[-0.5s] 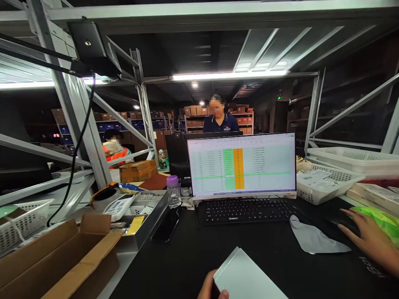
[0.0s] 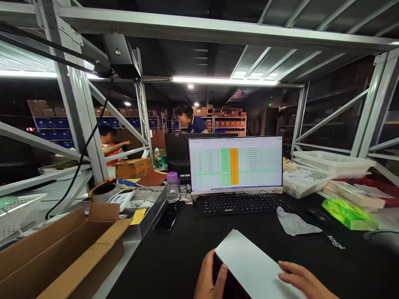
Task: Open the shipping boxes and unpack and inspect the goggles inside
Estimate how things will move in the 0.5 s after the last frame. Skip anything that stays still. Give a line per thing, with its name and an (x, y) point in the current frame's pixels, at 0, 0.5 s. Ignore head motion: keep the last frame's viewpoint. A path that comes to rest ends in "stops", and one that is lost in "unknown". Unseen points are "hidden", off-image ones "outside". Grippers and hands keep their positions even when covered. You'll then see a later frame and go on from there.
white and black goggles box: (252, 270) (259, 282)

